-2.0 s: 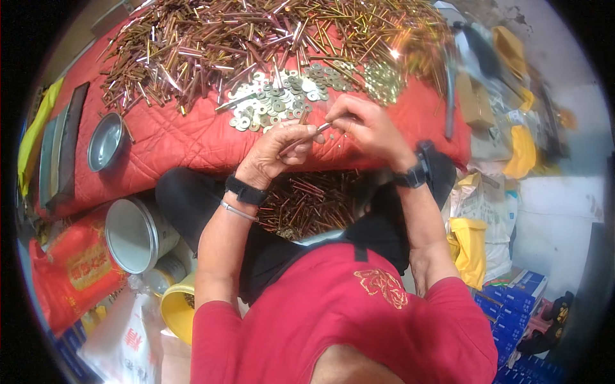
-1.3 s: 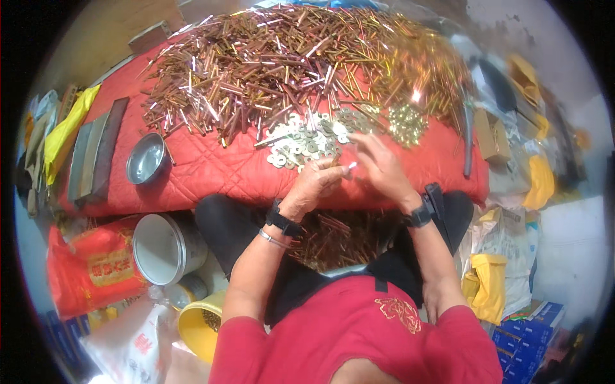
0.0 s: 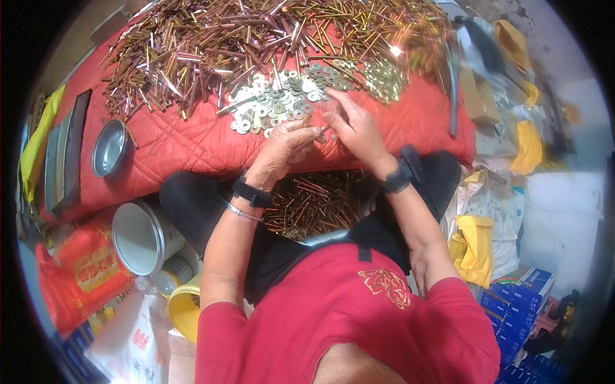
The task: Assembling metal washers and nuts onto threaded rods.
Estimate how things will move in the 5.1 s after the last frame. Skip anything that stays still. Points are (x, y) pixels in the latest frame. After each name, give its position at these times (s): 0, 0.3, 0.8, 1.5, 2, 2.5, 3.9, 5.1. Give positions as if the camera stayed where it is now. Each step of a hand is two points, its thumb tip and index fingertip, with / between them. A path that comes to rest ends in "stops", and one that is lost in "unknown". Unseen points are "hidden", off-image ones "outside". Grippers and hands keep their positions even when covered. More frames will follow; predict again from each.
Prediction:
copper-coloured threaded rod: (322, 131) (320, 127) (337, 148) hidden hidden hidden hidden hidden
copper-coloured threaded rod: hidden hidden hidden hidden hidden (338, 89) (316, 110) (291, 117)
short copper tube: hidden hidden (323, 143) hidden hidden (288, 106) hidden hidden
flat metal washer: hidden hidden hidden hidden hidden hidden (310, 114) (295, 138)
left hand: (317, 131)/(320, 139) (315, 129)/(319, 139) (331, 148)/(327, 151) (236, 106)/(232, 101) (269, 102)/(265, 96) (297, 108)/(296, 102) (299, 114)/(308, 118) (285, 111)/(295, 112)
right hand: (327, 114)/(324, 94) (328, 116)/(325, 96) (338, 109)/(340, 89) (347, 82)/(349, 72) (358, 88)/(354, 84) (342, 99)/(337, 88) (328, 113)/(322, 105) (329, 87)/(329, 82)

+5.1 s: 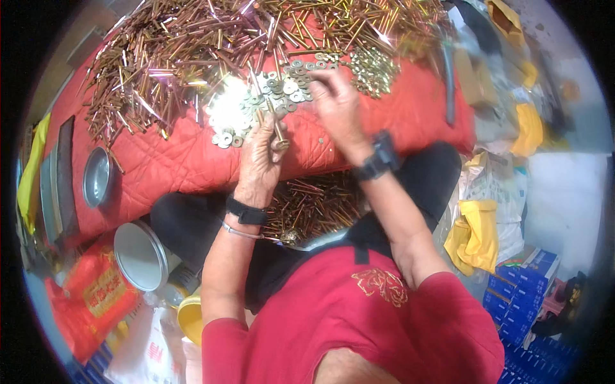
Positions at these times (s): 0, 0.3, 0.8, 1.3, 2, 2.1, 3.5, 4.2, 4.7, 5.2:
copper-coloured threaded rod: (275, 122) (272, 120) (303, 121) (307, 127) (307, 123) (306, 124) (315, 130) (311, 127) (311, 127) (318, 178)
short copper tube: hidden hidden (280, 116) (281, 120) (284, 124) (282, 124) (291, 124) (287, 120) (286, 120) (302, 131)
flat metal washer: (282, 144) (267, 154) hidden hidden hidden hidden hidden hidden hidden hidden
left hand: (268, 117)/(280, 115) (267, 115)/(280, 117) (293, 124)/(300, 128) (298, 128)/(300, 132) (299, 122)/(302, 126) (299, 123)/(301, 126) (306, 130)/(309, 136) (302, 123)/(306, 132) (301, 122)/(305, 129) (315, 140)/(313, 146)
right hand: (314, 85)/(313, 79) (343, 82)/(343, 77) (317, 105)/(314, 102) (320, 116)/(321, 115) (320, 110)/(318, 111) (320, 111)/(318, 112) (321, 112)/(317, 84) (317, 111)/(313, 88) (314, 114)/(309, 92) (327, 81)/(322, 75)

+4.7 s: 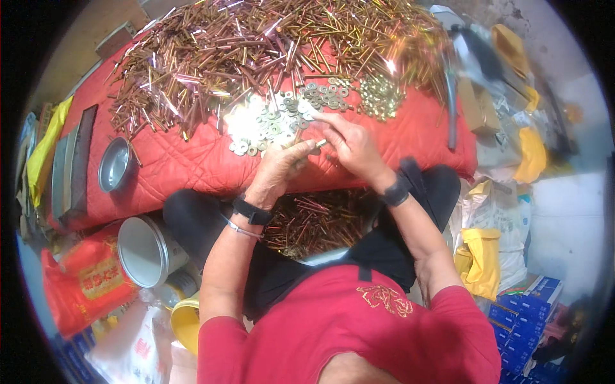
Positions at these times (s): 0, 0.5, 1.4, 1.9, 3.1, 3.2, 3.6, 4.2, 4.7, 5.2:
copper-coloured threaded rod: (319, 144) (323, 191) hidden hidden hidden hidden hidden hidden hidden hidden
copper-coloured threaded rod: hidden hidden hidden (340, 136) (287, 128) (289, 128) (314, 127) (298, 135) (277, 136) (298, 133)
short copper tube: (297, 136) (311, 147) hidden hidden hidden hidden hidden hidden hidden hidden
flat metal washer: hidden hidden hidden hidden hidden hidden (309, 130) (315, 138) (277, 163) hidden
left hand: (310, 138)/(314, 146) (322, 155)/(320, 162) (316, 152)/(321, 137) (277, 120)/(286, 120) (277, 123)/(283, 114) (279, 123)/(285, 114) (300, 134)/(309, 135) (276, 122)/(280, 121) (274, 124)/(287, 123) (295, 132)/(299, 134)
right hand: (322, 132)/(319, 112) (336, 103)/(332, 98) (352, 80)/(353, 74) (347, 130)/(347, 128) (328, 125)/(323, 122) (337, 131)/(328, 127) (335, 132)/(323, 123) (320, 132)/(319, 131) (351, 104)/(351, 100) (354, 107)/(354, 105)

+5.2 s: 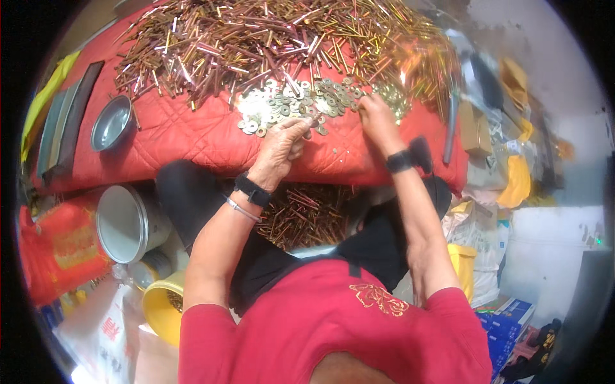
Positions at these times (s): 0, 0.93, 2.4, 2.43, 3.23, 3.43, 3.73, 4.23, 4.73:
copper-coloured threaded rod: (309, 123) (332, 129) (329, 132) (327, 133) (324, 155) hidden hidden hidden hidden
copper-coloured threaded rod: hidden hidden hidden hidden hidden hidden hidden (359, 81) (326, 120)
left hand: (307, 121)/(310, 124) (323, 127)/(325, 138) (321, 131)/(322, 140) (320, 131)/(321, 141) (322, 128)/(321, 135) (307, 92)/(291, 97) (289, 78)/(277, 76) (287, 71)/(283, 68) (273, 92)/(277, 94)
right hand: (363, 110)/(363, 108) (346, 119)/(342, 114) (339, 119)/(338, 102) (337, 121)/(335, 104) (352, 93)/(346, 90) (349, 73)/(353, 66) (340, 66)/(339, 54) (352, 85)/(350, 75) (333, 125)/(334, 122)

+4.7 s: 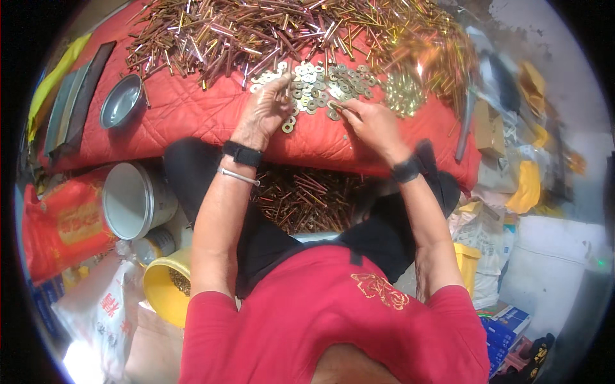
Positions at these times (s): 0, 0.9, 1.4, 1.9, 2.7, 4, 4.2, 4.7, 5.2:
copper-coloured threaded rod: (338, 106) (341, 100) (337, 134) (302, 93) (311, 103) (344, 119) (342, 114) (339, 118) (340, 119)
flat metal washer: hidden (325, 102) (319, 105) (313, 107) (299, 128) hidden hidden hidden hidden
left hand: (286, 75)/(290, 77) (313, 97)/(323, 102) (324, 122)/(326, 125) (295, 88)/(298, 85) (308, 97)/(320, 103) (332, 118)/(335, 125) stops
right hand: (346, 111)/(346, 109) (360, 111)/(352, 101) (356, 135)/(344, 128) (325, 114)/(323, 103) (375, 101)/(378, 99) (357, 107)/(356, 120) (359, 100)/(353, 99) (353, 101)/(353, 82) (351, 104)/(353, 80)

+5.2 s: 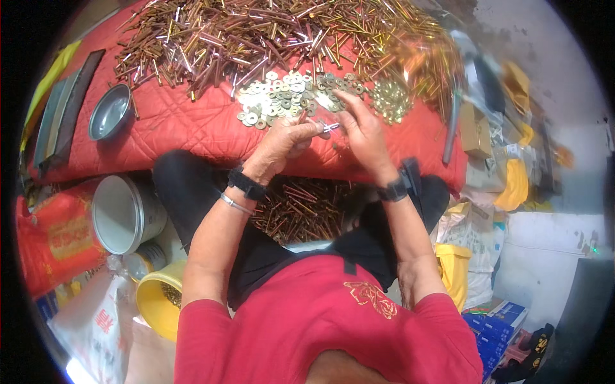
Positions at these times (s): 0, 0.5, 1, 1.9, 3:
copper-coloured threaded rod: (329, 128) (329, 129) (325, 130) (325, 145) hidden
copper-coloured threaded rod: hidden hidden hidden (351, 94) (334, 142)
left hand: (319, 126)/(324, 134) (318, 126)/(322, 134) (318, 130)/(322, 138) (320, 146)/(326, 139) (283, 103)/(295, 104)
right hand: (339, 113)/(341, 88) (336, 113)/(338, 92) (332, 117)/(326, 103) (367, 101)/(357, 92) (342, 146)/(337, 138)

